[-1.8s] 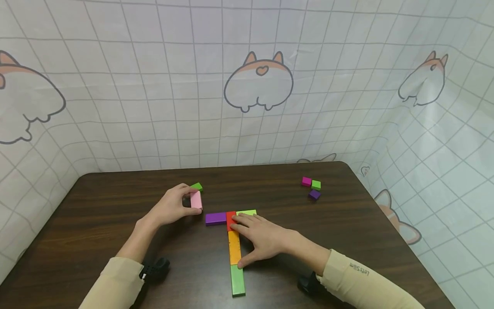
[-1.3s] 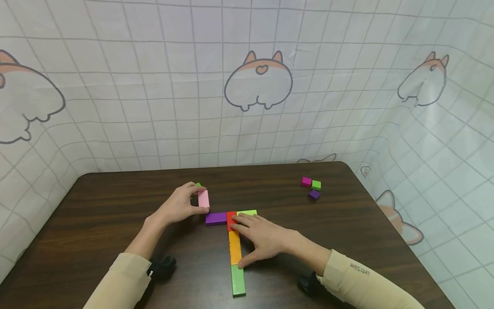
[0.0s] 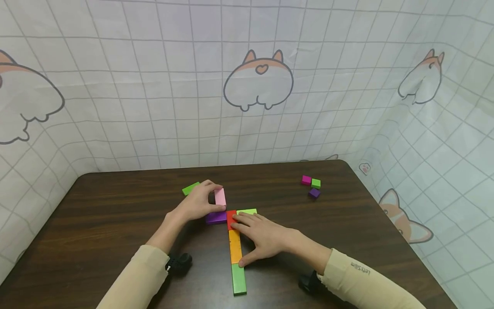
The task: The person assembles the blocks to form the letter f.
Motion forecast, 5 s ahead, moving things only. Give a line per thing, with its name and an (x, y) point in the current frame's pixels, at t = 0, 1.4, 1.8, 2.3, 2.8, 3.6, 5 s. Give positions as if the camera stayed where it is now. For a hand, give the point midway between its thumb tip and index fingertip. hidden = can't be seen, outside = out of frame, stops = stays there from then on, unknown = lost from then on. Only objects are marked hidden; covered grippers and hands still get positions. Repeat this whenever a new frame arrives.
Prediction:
pink rectangular block: (220, 197) (230, 199) (231, 200) stops
left hand: (225, 197) (233, 198) (234, 199) (233, 200) (233, 200) (232, 201) (212, 189)

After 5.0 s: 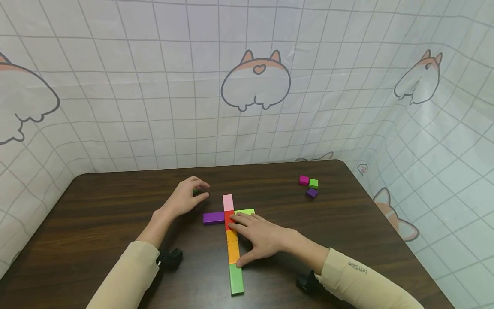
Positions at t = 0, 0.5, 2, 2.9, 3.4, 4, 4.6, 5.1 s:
green rectangular block: (195, 191) (195, 191) (191, 188) (192, 189) (195, 187) (203, 185) (212, 185) (219, 184)
left hand: (210, 190) (199, 185) (193, 186) (194, 186) (196, 185) (205, 183) (213, 183) (219, 182)

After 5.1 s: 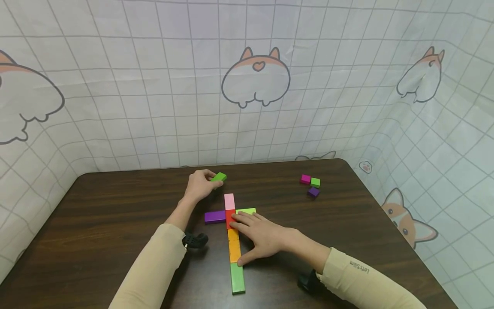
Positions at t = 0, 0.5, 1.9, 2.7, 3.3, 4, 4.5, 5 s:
green rectangular block: (218, 179) (224, 179) (236, 182) (236, 184) stops
left hand: (220, 178) (226, 179) (238, 182) (238, 183) (237, 184) (232, 183) (228, 186) (225, 195)

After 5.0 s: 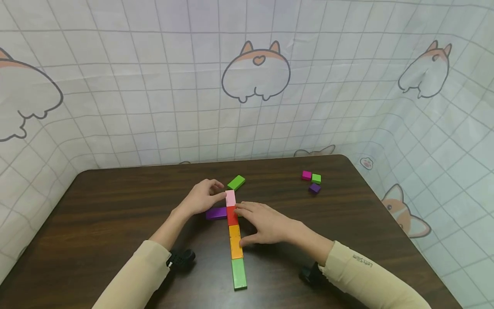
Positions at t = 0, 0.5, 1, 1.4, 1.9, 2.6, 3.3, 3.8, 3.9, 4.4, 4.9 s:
magenta cube: (306, 175) (306, 175) (306, 175) (306, 175) (306, 175) (306, 174) (304, 172) (291, 169) (288, 170) (274, 168) (266, 168)
left hand: (225, 191) (232, 209) (240, 229) (242, 235) (241, 236) unknown
right hand: (237, 224) (248, 214) (266, 193) (286, 178) (300, 172) (302, 173) (299, 171) (286, 169) (283, 168) (270, 167) (263, 167)

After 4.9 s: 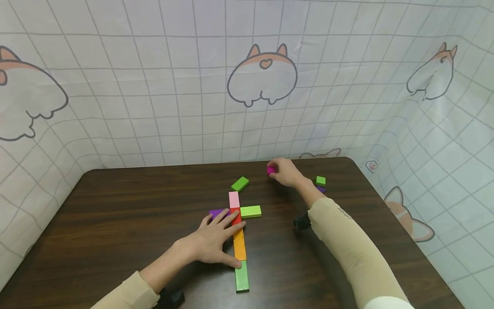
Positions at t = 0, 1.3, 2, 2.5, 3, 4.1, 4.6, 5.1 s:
magenta cube: (271, 171) (255, 173) (253, 175) stops
right hand: (267, 169) (252, 172) (249, 175) (249, 175) (249, 175) (277, 172) (297, 172) (310, 173)

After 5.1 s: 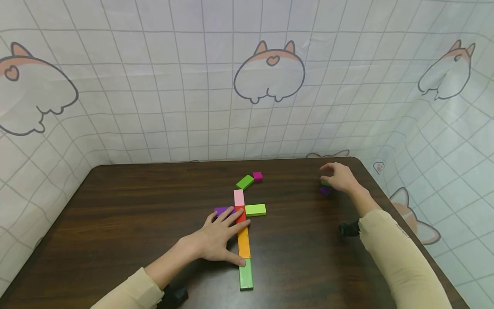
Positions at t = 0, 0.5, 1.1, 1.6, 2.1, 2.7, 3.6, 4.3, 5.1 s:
green cube: (326, 183) (326, 183) (327, 180) (327, 178) (322, 175) (310, 169) (291, 170) (279, 173) (272, 175)
right hand: (317, 173) (322, 177) (324, 179) (324, 177) (320, 173) (308, 168) (289, 169) (278, 172) (271, 174)

